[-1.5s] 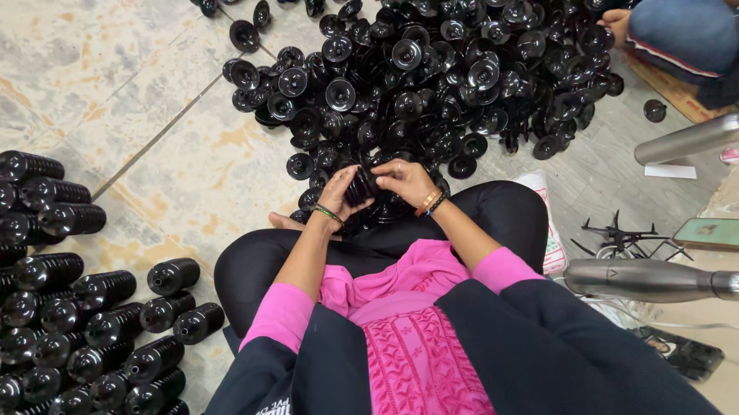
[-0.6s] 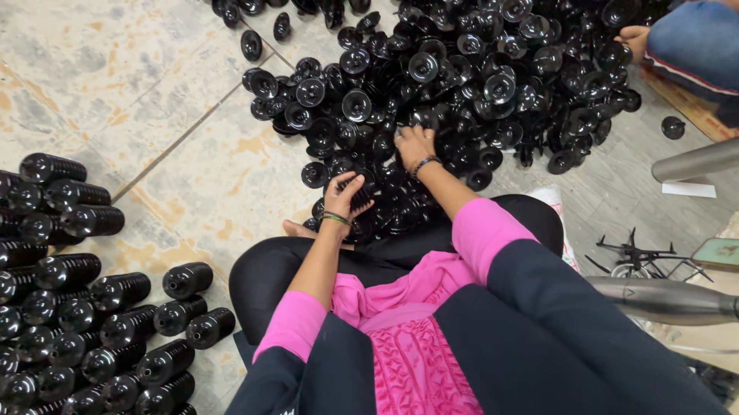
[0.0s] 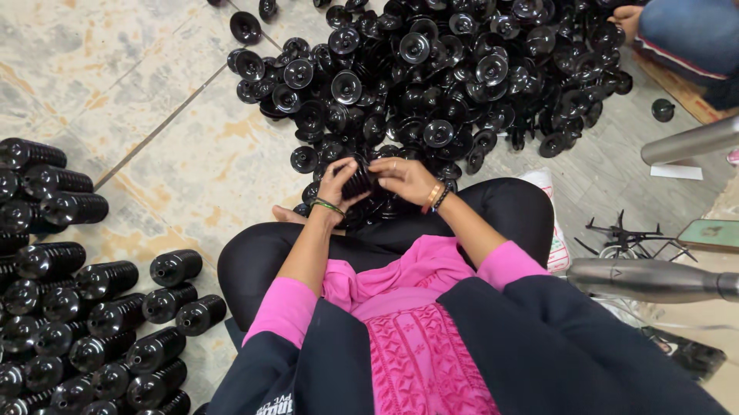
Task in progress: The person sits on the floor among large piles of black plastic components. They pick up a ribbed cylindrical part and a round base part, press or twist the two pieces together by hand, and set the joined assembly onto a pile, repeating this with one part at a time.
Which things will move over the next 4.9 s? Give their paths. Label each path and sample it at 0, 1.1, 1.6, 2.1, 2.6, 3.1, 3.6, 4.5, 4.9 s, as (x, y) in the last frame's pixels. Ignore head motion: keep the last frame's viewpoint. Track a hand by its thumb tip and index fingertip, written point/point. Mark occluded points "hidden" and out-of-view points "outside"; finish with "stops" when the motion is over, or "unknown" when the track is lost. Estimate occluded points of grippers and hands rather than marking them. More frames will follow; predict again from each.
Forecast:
ribbed stack of black discs: (357, 178) (349, 174) (356, 175) (357, 177) (360, 178) (367, 177) (373, 200) (194, 206) (194, 206)
round black plastic disc: hidden (423, 138) (381, 165) (384, 168) (381, 172) hidden hidden hidden hidden
left hand: (352, 165)/(351, 161) (359, 167)/(347, 160) (357, 169)/(361, 157) (366, 175)/(360, 162) (369, 177)/(358, 162) (379, 186)/(363, 162) (378, 228)/(372, 185) (229, 226)/(202, 234) (343, 176)/(346, 177)
right hand: (379, 180)/(369, 166) (415, 133)/(419, 125) (396, 163)/(388, 146) (389, 174)/(387, 157) (392, 181)/(384, 159) (394, 173)/(386, 168) (380, 184)/(372, 173) (440, 131)/(445, 123) (358, 194)/(358, 186)

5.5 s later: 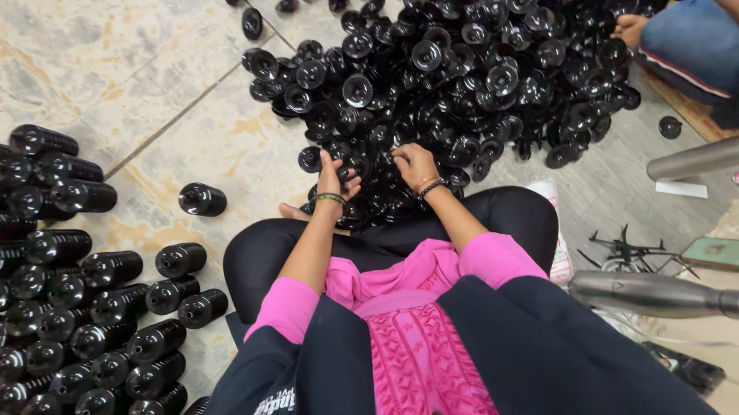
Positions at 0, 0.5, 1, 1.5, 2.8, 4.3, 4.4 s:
ribbed stack of black discs: (346, 176) (347, 173) (368, 191) (328, 174) (350, 179) stops
left hand: (319, 146)/(341, 157) (329, 147)/(346, 156) (367, 160)/(371, 165) (322, 146)/(325, 157) (358, 160)/(352, 163) stops
right hand: (388, 155)/(388, 148) (382, 160)/(381, 151) (369, 188)/(365, 183) (350, 167)/(370, 160) (397, 146)/(405, 117) (399, 162)/(400, 149) (399, 160)/(400, 151)

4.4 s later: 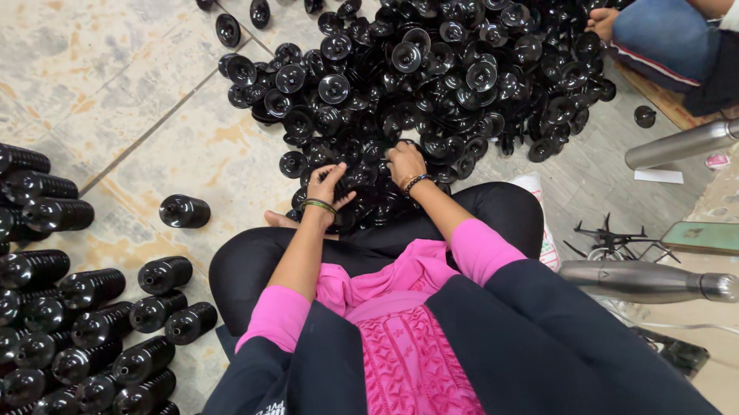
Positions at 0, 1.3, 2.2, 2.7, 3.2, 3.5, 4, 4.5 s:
ribbed stack of black discs: (335, 184) (356, 187) (338, 184) (340, 185) (351, 188) (356, 188) (339, 180) (337, 182)
round black plastic disc: hidden hidden hidden (404, 179) (366, 185) hidden hidden hidden
left hand: (344, 165)/(336, 167) (346, 164)/(355, 165) (351, 169)/(338, 167) (346, 166)/(336, 167) (348, 169)/(343, 168) (364, 180)/(358, 172) (342, 166)/(332, 163) (345, 168)/(334, 163)
right hand: (385, 162)/(384, 153) (371, 185)/(368, 175) (377, 197)/(373, 189) (412, 177)/(415, 166) (365, 197)/(358, 169) (375, 180)/(375, 180) (442, 156)/(449, 149) (411, 154)/(414, 129)

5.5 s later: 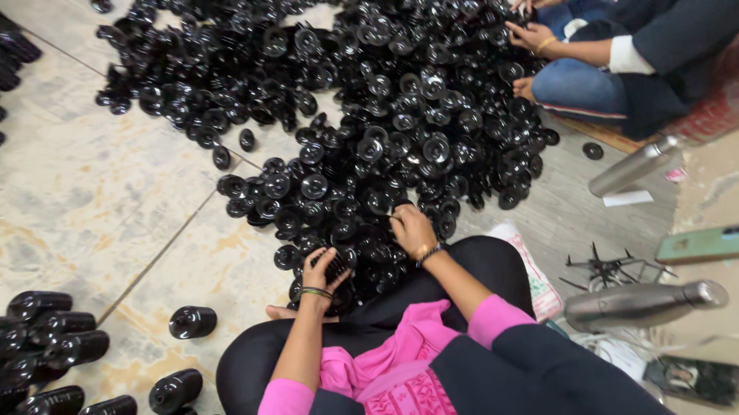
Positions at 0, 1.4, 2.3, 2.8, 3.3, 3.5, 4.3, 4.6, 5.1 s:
ribbed stack of black discs: (331, 266) (344, 259) (351, 262) (327, 261) (335, 265) (334, 263) (339, 260) (324, 262) (327, 263)
round black plastic disc: hidden hidden hidden (366, 260) (351, 246) (347, 256) hidden hidden hidden
left hand: (333, 250)/(326, 248) (357, 259)/(342, 245) (364, 267)/(349, 251) (333, 251)/(322, 245) (335, 252)/(330, 246) (334, 254)/(328, 247) (352, 261)/(338, 247) (327, 248)/(317, 244) (331, 250)/(321, 246)
right hand: (391, 220)/(393, 217) (371, 251)/(368, 249) (375, 262)/(371, 254) (366, 262)/(368, 259) (363, 248)/(365, 244) (353, 258)/(355, 254) (363, 255)/(359, 252) (370, 259)/(364, 246) (367, 266)/(366, 254)

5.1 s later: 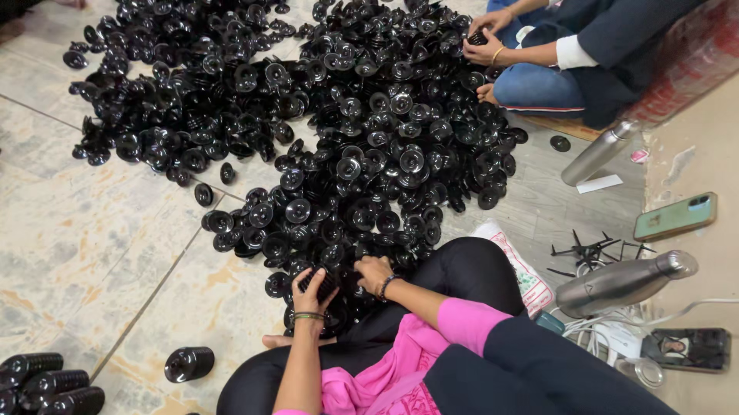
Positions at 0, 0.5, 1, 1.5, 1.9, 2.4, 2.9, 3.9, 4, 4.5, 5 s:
ribbed stack of black discs: (319, 285) (327, 283) (338, 284) (299, 330) outside outside stops
left hand: (321, 271)/(311, 269) (327, 275)/(319, 271) (348, 283)/(331, 268) (318, 345)/(287, 316) (222, 413)/outside outside outside (344, 315)/(296, 282) (362, 322)/(348, 274) (394, 296)/(408, 286) (401, 287)/(399, 257)
right hand: (359, 283)/(357, 271) (351, 283)/(341, 268) (361, 274)/(356, 273) (324, 307)/(310, 296) (370, 317)/(364, 306) (360, 313)/(362, 309) (353, 310)/(352, 291) (478, 231)/(481, 221) (488, 237)/(475, 254) (439, 256)/(448, 279) (403, 270)/(423, 279)

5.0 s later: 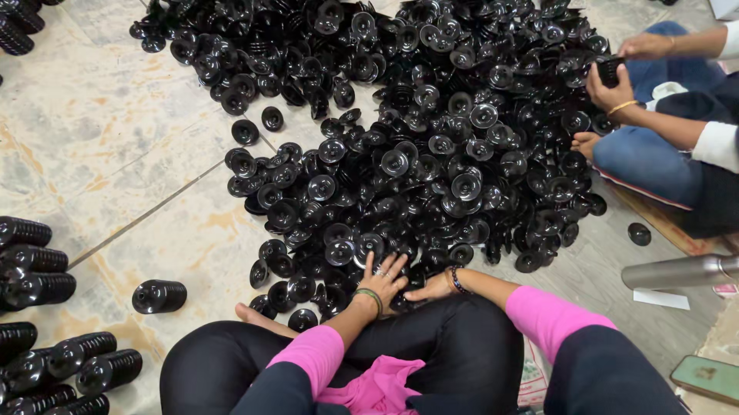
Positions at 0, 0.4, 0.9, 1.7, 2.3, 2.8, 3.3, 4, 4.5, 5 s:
bunch of black plastic discs: (289, 67) (289, 67) (289, 67) (289, 67) (289, 67) (289, 67) (289, 67) (289, 67) (318, 89) (343, 108)
left hand: (395, 311)/(406, 279) (377, 318)/(363, 311) (396, 315)/(402, 327) (399, 316)/(394, 319) (398, 305)/(396, 294) (337, 260)/(335, 255) (287, 158)/(276, 150) (200, 46)/(163, 39) unknown
right hand: (404, 296)/(421, 310) (401, 311)/(419, 320) (386, 320)/(398, 321) (387, 324)/(394, 336) (381, 305)/(375, 303) (421, 238)/(443, 202) (422, 241)/(429, 231) unknown

